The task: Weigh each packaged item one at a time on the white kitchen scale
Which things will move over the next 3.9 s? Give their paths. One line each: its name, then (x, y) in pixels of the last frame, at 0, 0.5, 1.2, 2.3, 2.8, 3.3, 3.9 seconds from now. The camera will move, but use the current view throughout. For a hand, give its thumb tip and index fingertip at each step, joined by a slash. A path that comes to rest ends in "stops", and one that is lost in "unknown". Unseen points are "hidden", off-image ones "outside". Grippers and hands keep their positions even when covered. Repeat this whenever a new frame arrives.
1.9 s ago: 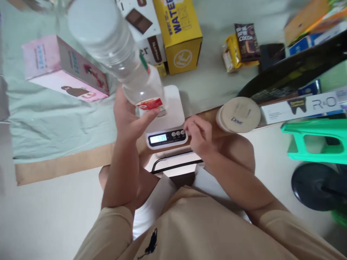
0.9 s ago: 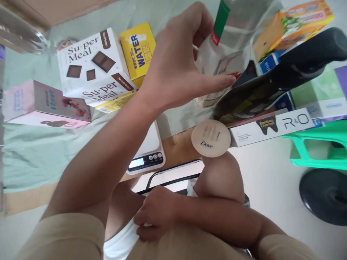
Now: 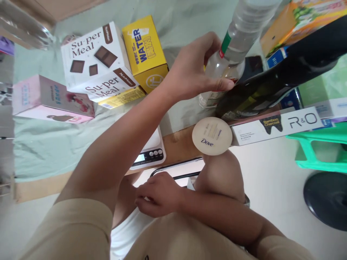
clear bottle with red and green label: (229, 58) (225, 64) (233, 59) (215, 89) stops
white Su-per Meal box: (99, 64) (99, 64) (99, 64) (99, 64) (88, 69) (93, 77) (50, 100)
left hand: (236, 85)/(213, 59) (217, 89)/(223, 60) (221, 87)/(224, 58) (69, 117)/(65, 98) (74, 118)/(78, 94) (72, 121)/(72, 95) (3, 181)/(26, 123)
right hand: (133, 205)/(144, 201) (177, 160)/(169, 175) (192, 156)/(173, 172) (116, 117)/(119, 116) (110, 97)/(117, 92) (117, 113)/(117, 77) unknown

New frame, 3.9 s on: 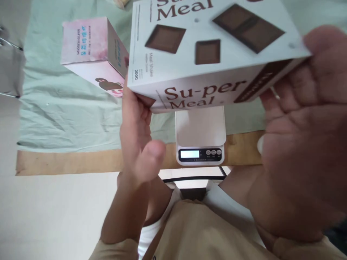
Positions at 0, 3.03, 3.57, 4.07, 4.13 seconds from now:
white Su-per Meal box: (211, 47) (213, 113) stops
left hand: (166, 156)/(175, 71) (139, 116)/(149, 134) (165, 121)/(153, 111) (147, 110)/(155, 109) (146, 111)/(153, 109)

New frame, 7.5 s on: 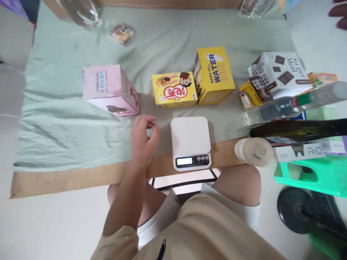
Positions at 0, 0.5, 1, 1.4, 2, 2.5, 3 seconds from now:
yellow cream puff box with cartoon boy: (174, 89) (174, 90) (171, 98) (171, 88) (194, 133) stops
left hand: (153, 128)/(156, 121) (163, 112)/(152, 98) (160, 111)/(156, 103) (149, 123)/(152, 101) (161, 151)/(170, 144) (142, 128)/(149, 130) (144, 127)/(156, 133)

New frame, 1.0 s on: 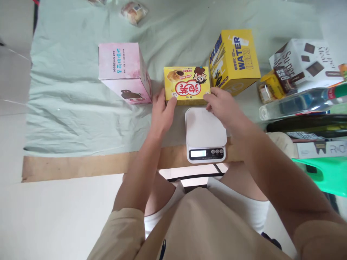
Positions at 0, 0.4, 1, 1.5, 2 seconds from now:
yellow cream puff box with cartoon boy: (187, 84) (195, 70) (214, 123) (212, 120) (212, 120)
left hand: (174, 98)/(170, 90) (174, 106)/(174, 83) (183, 137)/(187, 133) (157, 115)/(166, 117) (161, 113)/(173, 120)
right hand: (200, 93)/(205, 98) (225, 91)/(222, 84) (244, 144)/(239, 130) (252, 149)/(244, 140) (251, 146)/(243, 138)

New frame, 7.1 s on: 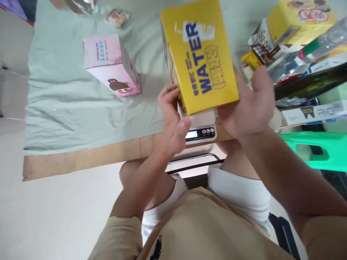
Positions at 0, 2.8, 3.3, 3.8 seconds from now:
yellow WATER box: (198, 58) (199, 86) stops
left hand: (185, 128)/(182, 94) (161, 103)/(172, 112) (164, 106)/(171, 116) (183, 121)/(179, 104)

